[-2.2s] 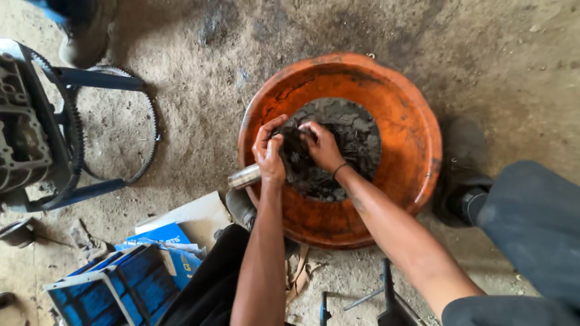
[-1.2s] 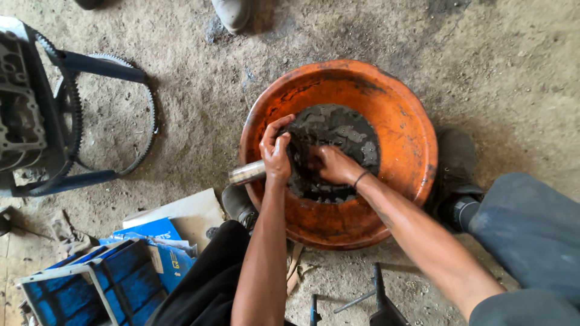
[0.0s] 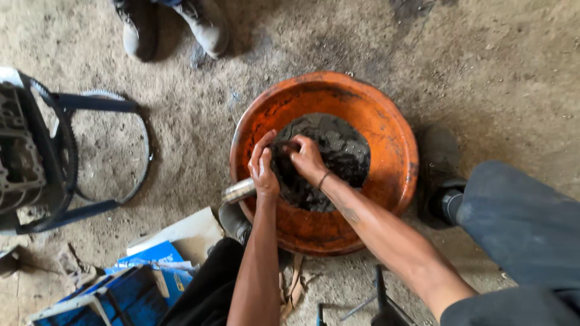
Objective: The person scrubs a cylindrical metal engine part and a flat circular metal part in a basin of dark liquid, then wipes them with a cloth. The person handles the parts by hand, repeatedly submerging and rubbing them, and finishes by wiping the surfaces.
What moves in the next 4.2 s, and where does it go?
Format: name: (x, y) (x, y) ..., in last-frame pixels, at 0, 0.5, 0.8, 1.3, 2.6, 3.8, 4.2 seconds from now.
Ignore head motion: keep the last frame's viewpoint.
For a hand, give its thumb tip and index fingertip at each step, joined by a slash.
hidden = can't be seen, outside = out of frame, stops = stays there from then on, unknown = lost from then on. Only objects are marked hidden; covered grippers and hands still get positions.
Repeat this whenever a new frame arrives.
dark purple cloth rag: (290, 148) (300, 176) hidden hidden (310, 154) hidden hidden
right hand: (284, 150)/(286, 150) (296, 180)/(294, 173) (289, 171)/(282, 161) (282, 171)/(284, 164) (313, 164)/(307, 150) (294, 179)/(289, 177) (295, 175)/(283, 169)

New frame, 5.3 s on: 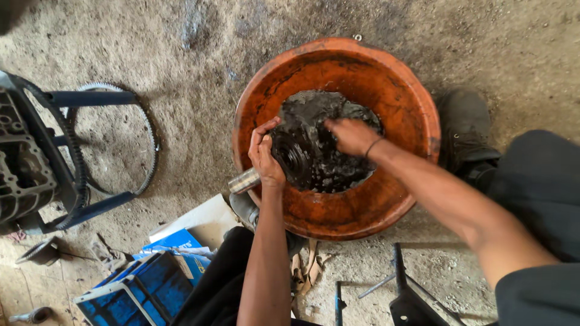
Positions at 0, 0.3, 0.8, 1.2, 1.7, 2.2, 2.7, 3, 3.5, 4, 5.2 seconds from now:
dark purple cloth rag: hidden (317, 105) (304, 107) (291, 110) (303, 124) (313, 135) (309, 139) (306, 141) (301, 145) (284, 140) (331, 117)
left hand: (268, 138)/(275, 125) (266, 133)/(274, 122) (269, 130)/(276, 120) (268, 130)/(275, 120) (266, 131)/(273, 118) (266, 131)/(275, 119) (266, 132)/(273, 117) (266, 132)/(275, 120) (268, 132)/(276, 119) (270, 129)/(277, 116) (273, 122)/(280, 112)
right hand: (343, 137)/(326, 116) (344, 128)/(322, 111) (298, 173)/(299, 156) (297, 131)/(299, 119) (320, 132)/(310, 117) (314, 140)/(309, 124) (323, 140)/(310, 128) (325, 131)/(312, 116) (299, 149)/(294, 137) (292, 153)/(289, 146) (330, 112)/(328, 113)

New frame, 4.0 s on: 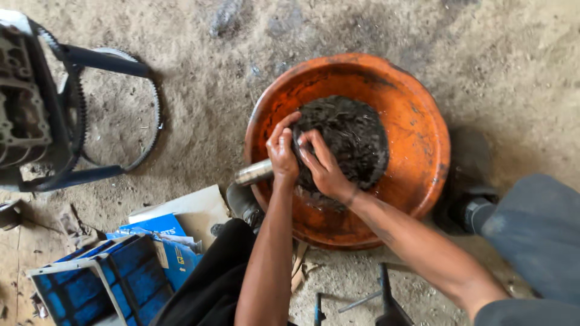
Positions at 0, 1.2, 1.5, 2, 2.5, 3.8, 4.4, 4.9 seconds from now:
metal flange plate with cylindrical shaft: (297, 156) (310, 148) (300, 152) (308, 144) (304, 143) (326, 136) (306, 154) (294, 151)
dark purple cloth rag: (300, 141) (345, 126) (321, 146) (305, 111) (302, 110) (379, 156) (387, 161) (375, 161)
left hand: (288, 128)/(297, 116) (293, 122)/(301, 113) (292, 121)/(299, 113) (319, 111)/(304, 99) (315, 117)/(307, 110) (330, 136)/(304, 116) (310, 156)/(283, 155) (304, 153)/(273, 159)
right hand: (306, 155)/(304, 148) (345, 121)/(342, 122) (313, 124)/(306, 128) (300, 117)/(313, 111) (295, 112)/(308, 109) (381, 137)/(392, 144) (394, 167)/(387, 150) (389, 164)/(376, 144)

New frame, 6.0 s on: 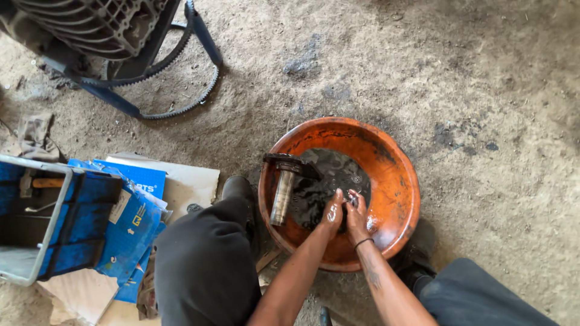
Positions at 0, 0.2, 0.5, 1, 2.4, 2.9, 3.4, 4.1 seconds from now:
metal flange plate with cylindrical shaft: (287, 175) (287, 175) (287, 175) (287, 175) (287, 175) (285, 174) (305, 181) (357, 202)
dark purple cloth rag: (345, 208) (342, 216) (341, 217) (344, 221) hidden hidden hidden hidden
left hand: (338, 192)/(347, 194) (338, 191)/(349, 198) (338, 192)/(346, 192) (341, 192)/(327, 178) (333, 205)/(324, 198) (298, 201)/(267, 189) (309, 202)/(295, 187) (356, 243)/(353, 229)
right hand: (346, 200)/(347, 192) (345, 201)/(339, 195) (346, 199)/(339, 193) (347, 204)/(334, 199) (350, 195)/(350, 215) (356, 208)/(356, 224) (358, 212)/(358, 222) (386, 197)/(386, 207)

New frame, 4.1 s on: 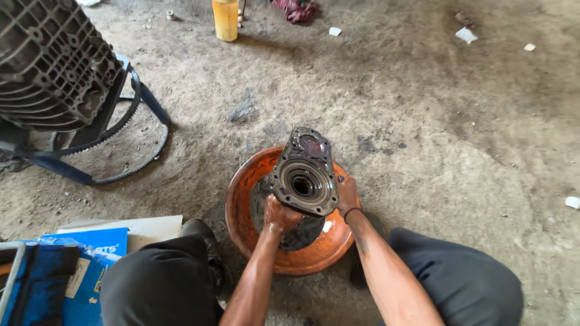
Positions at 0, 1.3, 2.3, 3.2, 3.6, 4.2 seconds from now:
metal flange plate with cylindrical shaft: (304, 176) (291, 138) (302, 165) (305, 177) (307, 173) (305, 172)
dark purple cloth rag: hidden hidden (335, 127) (316, 177) (318, 160) (319, 192)
left hand: (308, 201)/(304, 193) (284, 163)/(280, 152) (295, 188)/(287, 171) (299, 197)/(293, 182) (300, 193)/(296, 177) (295, 194)/(293, 181)
right hand: (332, 177)/(334, 186) (323, 160)/(315, 156) (331, 128)/(338, 113) (324, 182)/(328, 177) (328, 158)/(326, 160) (335, 194)/(325, 187)

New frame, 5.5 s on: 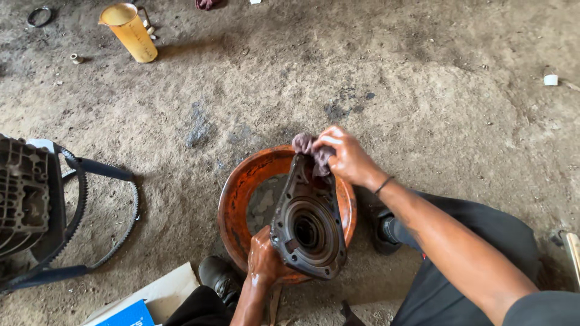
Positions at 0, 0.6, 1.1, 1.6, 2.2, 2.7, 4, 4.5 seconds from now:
metal flange plate with cylindrical shaft: (308, 220) (302, 212) (295, 208) (290, 199) (295, 193) (273, 196) (297, 205) (297, 207)
dark purple cloth rag: (314, 153) (321, 182) (310, 158) (329, 256) (291, 228) (300, 203) (336, 234) (303, 209)
left hand: (304, 252)/(294, 236) (300, 241)/(290, 228) (298, 250)/(285, 230) (296, 235)/(284, 226) (300, 244)/(287, 222) (289, 223)/(283, 213) (294, 238)/(280, 220) (296, 238)/(280, 215)
right hand: (336, 154)/(318, 143) (330, 202)/(326, 191) (317, 163)/(311, 148) (340, 244)/(324, 233) (313, 250)/(301, 246) (325, 222)/(301, 219) (320, 218)/(318, 214) (308, 212)/(301, 198)

